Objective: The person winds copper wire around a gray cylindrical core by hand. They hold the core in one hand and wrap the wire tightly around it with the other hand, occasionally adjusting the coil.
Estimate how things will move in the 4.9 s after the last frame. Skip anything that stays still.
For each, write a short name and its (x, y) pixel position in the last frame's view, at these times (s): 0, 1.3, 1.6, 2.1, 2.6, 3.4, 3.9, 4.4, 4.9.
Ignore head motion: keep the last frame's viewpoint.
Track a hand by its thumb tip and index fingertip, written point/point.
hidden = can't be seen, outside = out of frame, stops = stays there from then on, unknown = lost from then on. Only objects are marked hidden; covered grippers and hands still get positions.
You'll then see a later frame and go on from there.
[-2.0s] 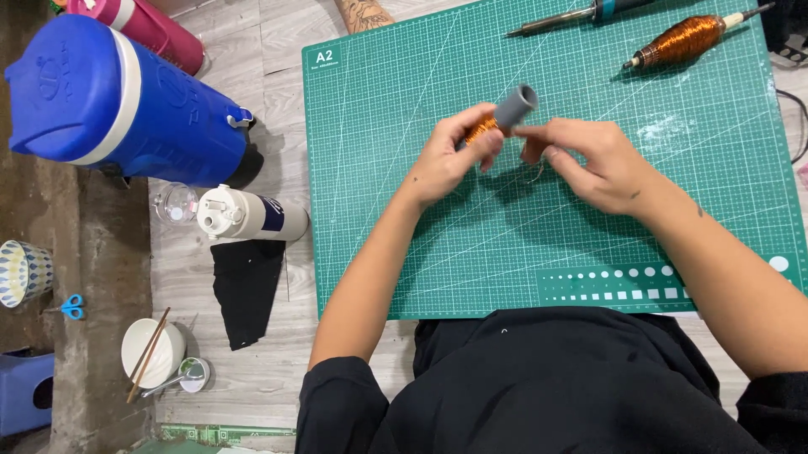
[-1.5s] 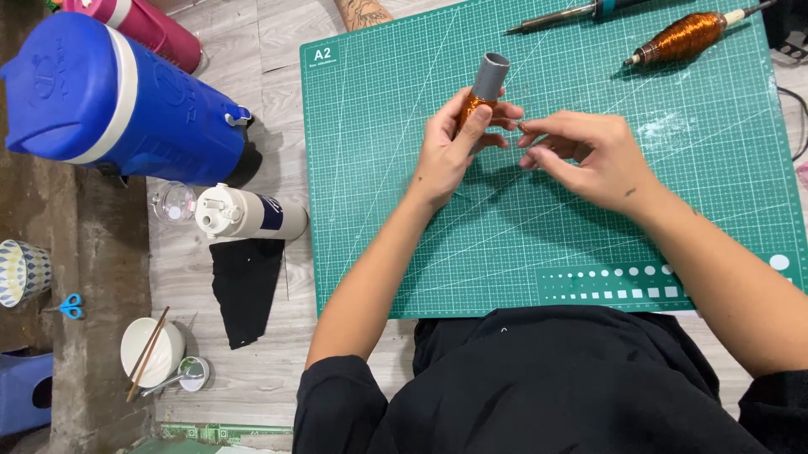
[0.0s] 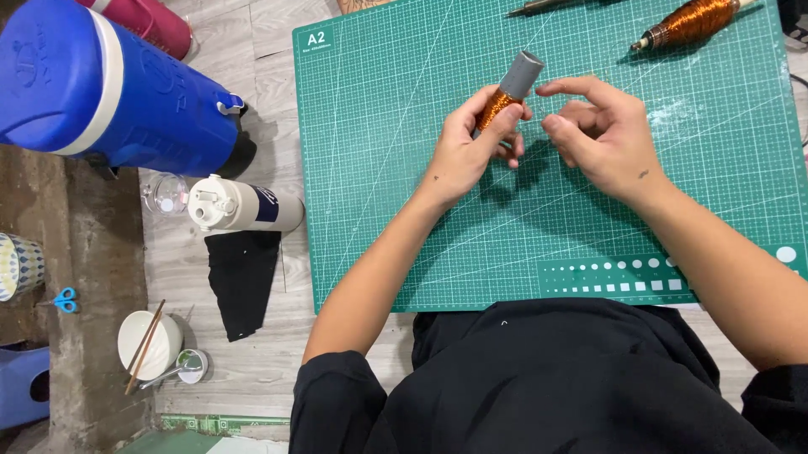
left hand: (516, 113)/(525, 89) (510, 106)/(521, 90) (510, 106)/(524, 85) (521, 114)/(530, 99) (524, 118)/(530, 99) (530, 125)/(529, 90) (512, 104)/(521, 98) (516, 109)/(525, 102) (521, 114)/(522, 94)
right hand: (550, 125)/(542, 92) (540, 143)/(537, 98) (542, 138)/(535, 121) (541, 133)/(542, 125) (544, 136)/(544, 122) (552, 119)/(555, 111) (540, 151)/(543, 126) (548, 122)/(543, 113) (552, 122)/(554, 113)

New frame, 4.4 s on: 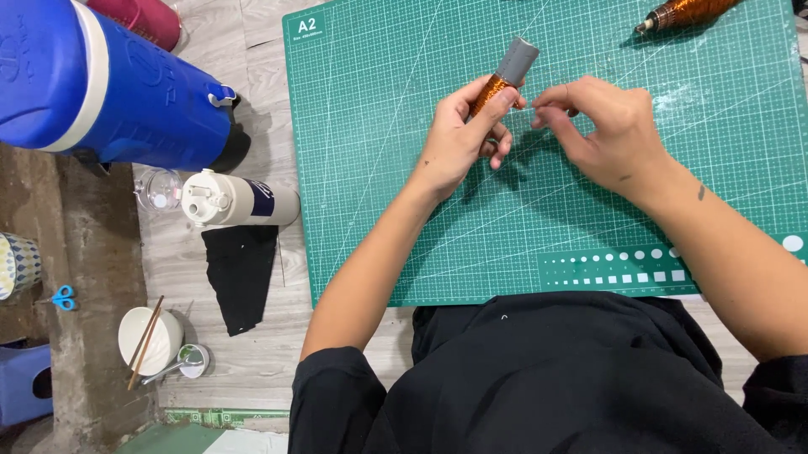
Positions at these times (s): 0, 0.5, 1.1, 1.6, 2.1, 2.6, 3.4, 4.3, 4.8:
left hand: (512, 96)/(521, 89) (517, 102)/(518, 80) (511, 98)/(513, 77) (515, 102)/(516, 80) (510, 100)/(511, 78) (505, 98)/(510, 76) (513, 106)/(502, 66) stops
right hand: (545, 110)/(540, 101) (550, 110)/(551, 100) (550, 106)/(554, 96) (557, 94)/(562, 41) (558, 95)/(564, 42) (572, 95)/(544, 83) (545, 116)/(529, 108) (557, 97)/(545, 84) (556, 98)/(548, 92)

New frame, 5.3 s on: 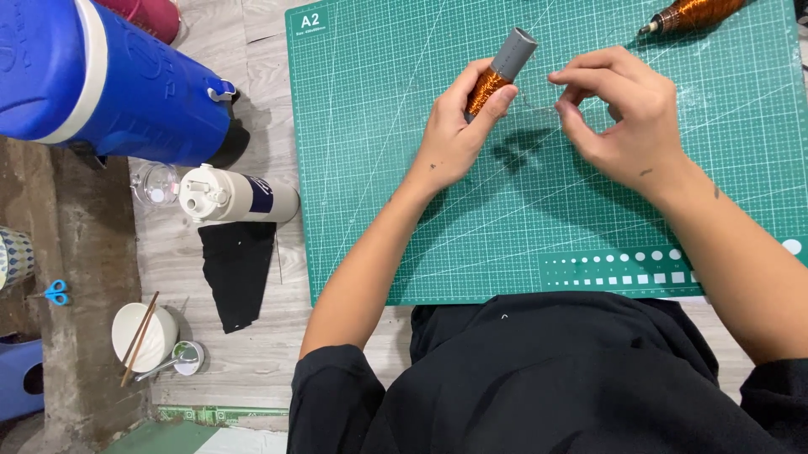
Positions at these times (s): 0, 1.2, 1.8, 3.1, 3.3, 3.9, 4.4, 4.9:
gray cylindrical core with copper winding: (500, 73) (469, 57) (489, 74) (445, 51) (421, 43) (359, 33) (290, 23) (514, 114)
left hand: (511, 93)/(512, 69) (483, 70)/(494, 51) (501, 92)/(511, 68) (458, 64)/(467, 42) (434, 53)/(446, 39) (373, 35)/(379, 38) (306, 20)/(315, 27) (518, 130)/(524, 115)
right hand: (564, 102)/(554, 81) (595, 93)/(592, 134) (582, 76)/(605, 67) (567, 89)/(532, 96) (555, 115)/(547, 152) (524, 158)/(518, 156) (514, 169)/(515, 162) (531, 127)/(514, 74)

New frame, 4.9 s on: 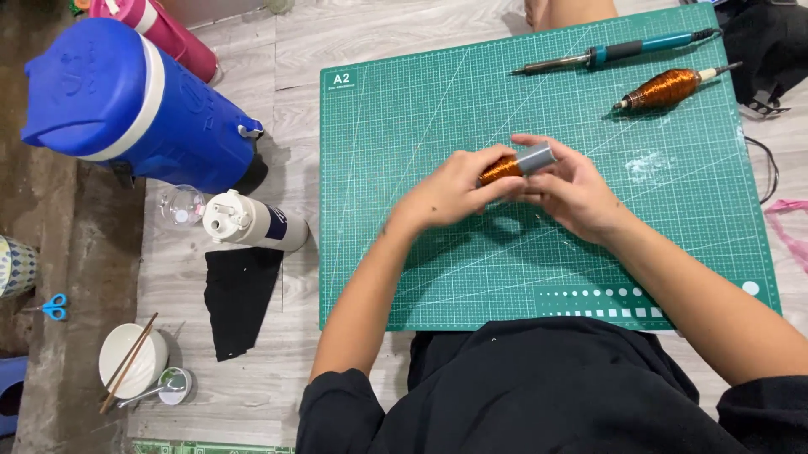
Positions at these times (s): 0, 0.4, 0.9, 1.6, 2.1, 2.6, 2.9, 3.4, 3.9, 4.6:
gray cylindrical core with copper winding: (515, 165) (507, 166) (498, 163) (502, 193) (506, 185) (522, 208) (496, 171) (512, 208) (491, 176) (513, 203)
left hand: (518, 178)/(523, 166) (509, 183)/(507, 164) (502, 178)/(497, 161) (498, 211)/(494, 185) (501, 201)/(499, 167) (515, 227)/(517, 198) (494, 186)/(494, 156) (513, 228)/(516, 198) (491, 189)/(497, 161) (513, 226)/(516, 189)
right hand: (527, 177)/(514, 134) (524, 178)/(506, 179) (516, 182)/(503, 197) (528, 186)/(515, 184) (526, 205)/(530, 212) (539, 165)/(532, 176) (517, 201)/(521, 208) (527, 184)/(535, 200) (522, 194)/(527, 204) (532, 197)/(516, 198)

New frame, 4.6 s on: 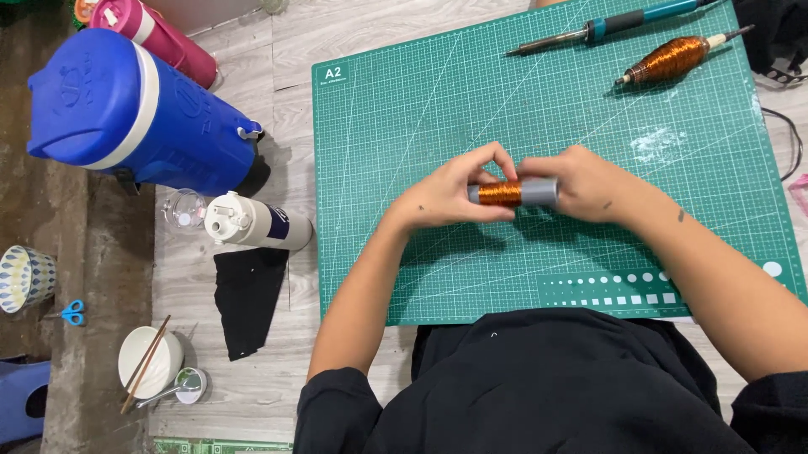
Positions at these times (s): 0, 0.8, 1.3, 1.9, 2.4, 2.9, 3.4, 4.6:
gray cylindrical core with copper winding: (511, 193) (505, 188) (501, 167) (511, 175) (509, 182) (503, 159) (503, 152) (524, 194)
left hand: (512, 217)/(514, 178) (504, 203)/(508, 188) (502, 177)/(501, 156) (513, 187)/(514, 163) (508, 191)/(512, 171) (502, 165)/(509, 142) (506, 161)/(509, 138) (520, 210)/(524, 185)
right hand: (534, 186)/(517, 188) (539, 172)/(528, 173) (527, 186)/(533, 198) (540, 179)/(543, 185) (542, 158)/(539, 166) (530, 176)/(536, 187) (530, 167)/(529, 169) (544, 154)/(534, 159)

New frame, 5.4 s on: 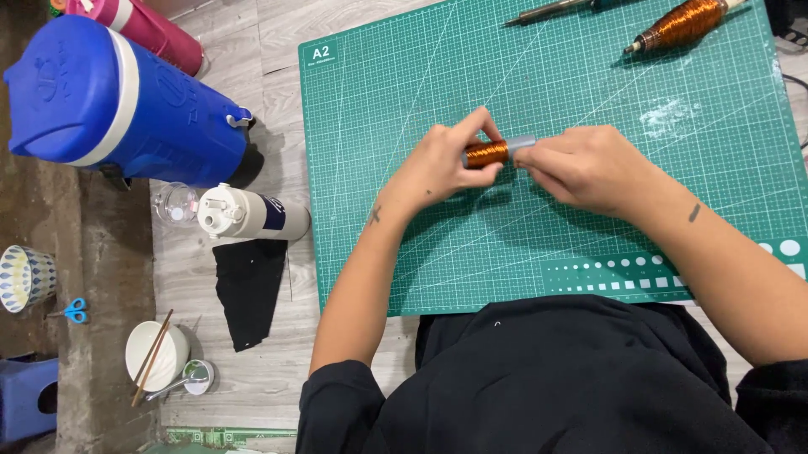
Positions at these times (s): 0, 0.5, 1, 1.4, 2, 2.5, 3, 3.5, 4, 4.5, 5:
gray cylindrical core with copper winding: (497, 153) (528, 191) (490, 148) (511, 179) (491, 142) (515, 183) (488, 147) (505, 164) (504, 161) (507, 158) (513, 177)
left hand: (497, 168)/(495, 138) (521, 211)/(528, 180) (490, 161)/(491, 136) (508, 190)/(512, 171) (492, 159)/(486, 131) (511, 199)/(513, 169) (488, 159)/(487, 136) (504, 180)/(503, 151) (503, 176)/(501, 150) (507, 174)/(501, 141) (509, 191)/(513, 163)
right hand: (531, 158)/(525, 161) (549, 152)/(535, 148) (521, 168)/(525, 170) (534, 144)/(539, 151) (516, 176)/(523, 181) (535, 139)/(533, 152) (526, 163)/(520, 166) (527, 165)/(534, 169) (532, 165)/(529, 170) (527, 176)/(550, 172) (535, 154)/(544, 164)

